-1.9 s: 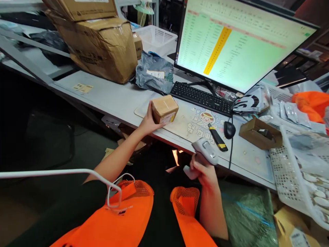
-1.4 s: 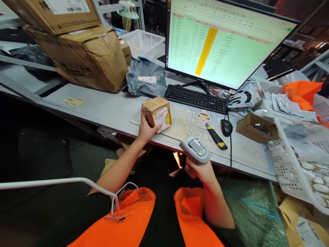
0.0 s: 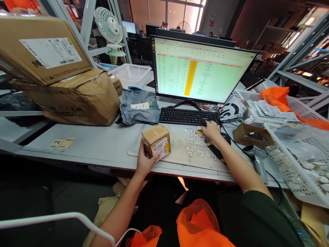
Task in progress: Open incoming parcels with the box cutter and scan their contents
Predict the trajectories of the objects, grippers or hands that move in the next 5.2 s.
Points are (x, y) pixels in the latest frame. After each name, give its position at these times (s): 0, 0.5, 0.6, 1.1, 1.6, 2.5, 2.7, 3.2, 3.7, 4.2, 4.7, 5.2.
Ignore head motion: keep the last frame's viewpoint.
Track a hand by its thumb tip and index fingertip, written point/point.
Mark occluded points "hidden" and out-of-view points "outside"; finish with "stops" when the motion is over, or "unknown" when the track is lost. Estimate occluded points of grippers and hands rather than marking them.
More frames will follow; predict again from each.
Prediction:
small brown cardboard box: (156, 142) (168, 150) (168, 148) (167, 146) (165, 149) (155, 149) (155, 148) (156, 149) (169, 151) (173, 151) (175, 152) (175, 155)
black and yellow box cutter: (215, 150) (213, 151) (207, 158) (184, 163) (210, 149) (183, 166) (174, 161) (186, 151) (191, 157) (177, 153) (181, 150) (207, 147)
left hand: (158, 152)/(141, 138) (162, 156)/(172, 144) (166, 160)/(172, 142) (171, 160)/(169, 142) (166, 160)/(167, 147) (164, 160)/(159, 147) (163, 160)/(159, 147) (164, 160)/(160, 147) (162, 159)/(158, 147) (170, 162)/(166, 152) (173, 162)/(168, 151) (170, 152)/(167, 147)
right hand: (203, 126)/(206, 124) (213, 156)/(212, 149) (209, 163)/(206, 154) (188, 168)/(184, 160) (209, 153)/(208, 146) (185, 171)/(181, 164) (178, 167)/(174, 159) (188, 154)/(184, 148) (194, 162)/(188, 155) (179, 159)/(177, 154) (182, 155)/(180, 151) (206, 151)/(204, 151)

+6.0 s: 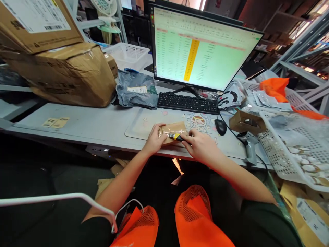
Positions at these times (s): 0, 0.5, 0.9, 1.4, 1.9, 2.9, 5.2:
black and yellow box cutter: (178, 137) (195, 134) (213, 138) stops
clear bubble wrap pouch: hidden hidden hidden hidden (171, 129) (171, 139) hidden
left hand: (165, 135)/(165, 125) (166, 136)/(166, 126) (172, 131)/(176, 119) (170, 130)/(177, 124) (169, 117)/(176, 116) (168, 141)/(162, 144) unknown
right hand: (183, 142)/(181, 137) (200, 136)/(198, 132) (201, 132)/(202, 128) (182, 130)/(180, 124) (184, 134)/(180, 132) (180, 144)/(179, 146) unknown

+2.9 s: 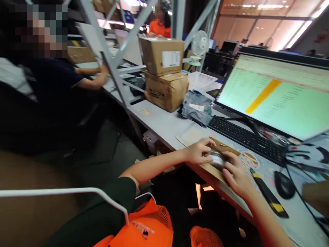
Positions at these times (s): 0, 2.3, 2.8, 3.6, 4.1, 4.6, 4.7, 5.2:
clear bubble wrap pouch: (216, 160) hidden hidden (212, 153) (236, 155) (253, 145) (259, 142) outside
round white container: hidden hidden hidden (207, 149) (225, 154) (229, 150) (232, 157) (223, 170)

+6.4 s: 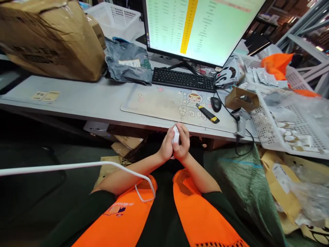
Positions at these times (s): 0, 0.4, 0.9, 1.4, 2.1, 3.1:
gray handheld barcode scanner: (242, 121) (242, 121) (242, 121) (242, 121) (244, 120) (214, 124)
round white container: (176, 136) (181, 136) (189, 137) (182, 137) (160, 118) (155, 107)
left hand: (173, 129)/(180, 127) (178, 132)/(186, 126) (189, 142)/(185, 126) (179, 130)/(185, 138) (160, 116)/(156, 114) (158, 108)/(152, 104)
right hand: (174, 144)/(175, 125) (179, 145)/(180, 126) (204, 140)/(202, 123) (182, 139)/(186, 123) (238, 125)/(247, 125) (212, 126)/(214, 125)

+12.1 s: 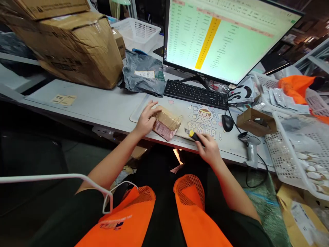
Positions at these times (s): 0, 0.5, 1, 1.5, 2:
black and yellow box cutter: (195, 137) (185, 136) (186, 135) (217, 122) (194, 135)
flat taped brown parcel with white label: (165, 123) (166, 122) (166, 121) (166, 122) (159, 118)
left hand: (156, 121)/(162, 112) (173, 134)/(172, 122) (172, 134)/(171, 123) (168, 133)/(169, 124) (153, 121)/(158, 113)
right hand: (198, 140)/(196, 132) (187, 140)/(185, 133) (190, 139)/(188, 132) (214, 124)/(213, 119) (196, 138)/(193, 132)

